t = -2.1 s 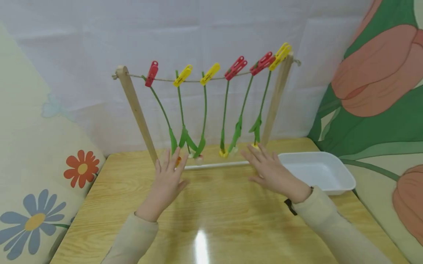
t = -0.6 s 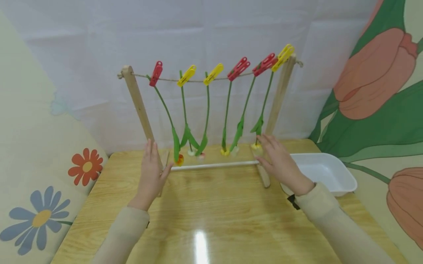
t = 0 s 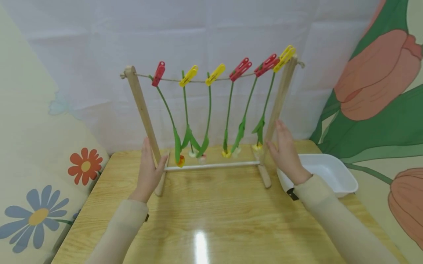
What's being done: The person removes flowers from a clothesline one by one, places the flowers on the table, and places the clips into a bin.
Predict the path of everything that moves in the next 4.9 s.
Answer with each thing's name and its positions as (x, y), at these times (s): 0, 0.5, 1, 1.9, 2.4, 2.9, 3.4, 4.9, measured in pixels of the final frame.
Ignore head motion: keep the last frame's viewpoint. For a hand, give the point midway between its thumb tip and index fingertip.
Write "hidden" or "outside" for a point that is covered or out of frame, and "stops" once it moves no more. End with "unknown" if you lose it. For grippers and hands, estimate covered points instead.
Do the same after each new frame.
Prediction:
left hand: (157, 146) (154, 142) (150, 140) (155, 138) (154, 138) (154, 138) (153, 138) (146, 141)
right hand: (275, 131) (281, 128) (280, 123) (274, 129) (273, 130) (272, 128) (272, 128) (273, 132)

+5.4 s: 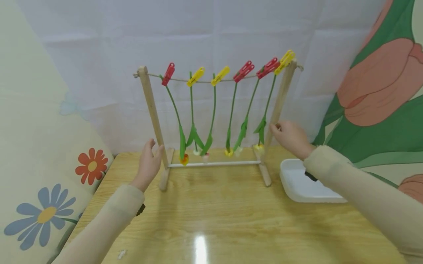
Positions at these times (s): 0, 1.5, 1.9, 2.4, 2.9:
left hand: (156, 141) (173, 115) (173, 109) (176, 106) (179, 106)
right hand: (277, 131) (227, 94) (213, 87) (200, 77) (188, 67)

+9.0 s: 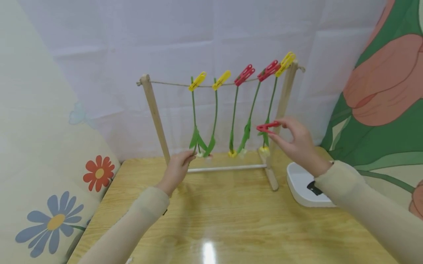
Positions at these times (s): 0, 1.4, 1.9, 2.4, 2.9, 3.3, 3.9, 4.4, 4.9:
orange tulip: (190, 158) (197, 164) (200, 169) (205, 171) (207, 172) (209, 173) (212, 177) (214, 180) (215, 182)
red clothespin: (268, 128) (288, 141) (295, 144) (300, 148) (304, 153) (305, 155) (308, 159) (311, 163) (312, 168)
left hand: (197, 157) (205, 163) (209, 167) (214, 170) (216, 171) (217, 173) (223, 177) (226, 181) (225, 185)
right hand: (275, 130) (296, 142) (303, 146) (310, 152) (314, 154) (313, 156) (316, 161) (319, 164) (320, 169)

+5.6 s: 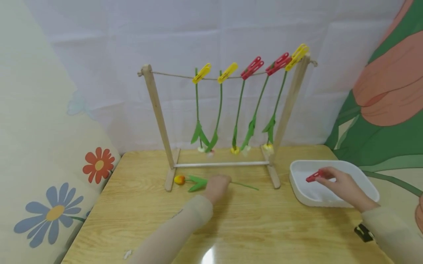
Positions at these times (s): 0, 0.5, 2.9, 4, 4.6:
red clothespin: (315, 177) (314, 180) hidden (315, 198) (315, 198)
left hand: (228, 185) (228, 188) (214, 191) (204, 179) (201, 169)

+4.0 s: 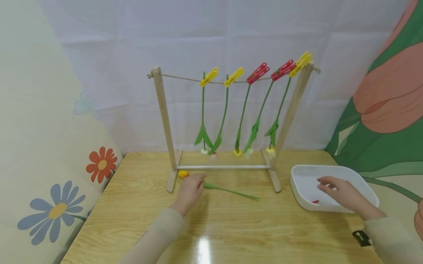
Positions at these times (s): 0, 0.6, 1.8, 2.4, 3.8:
white tulip: (203, 118) (203, 118) (203, 118) (203, 118) (205, 129)
left hand: (207, 180) (205, 171) (203, 142) (204, 124) (209, 120)
right hand: (322, 186) (319, 183) (309, 180) (305, 178) (273, 160)

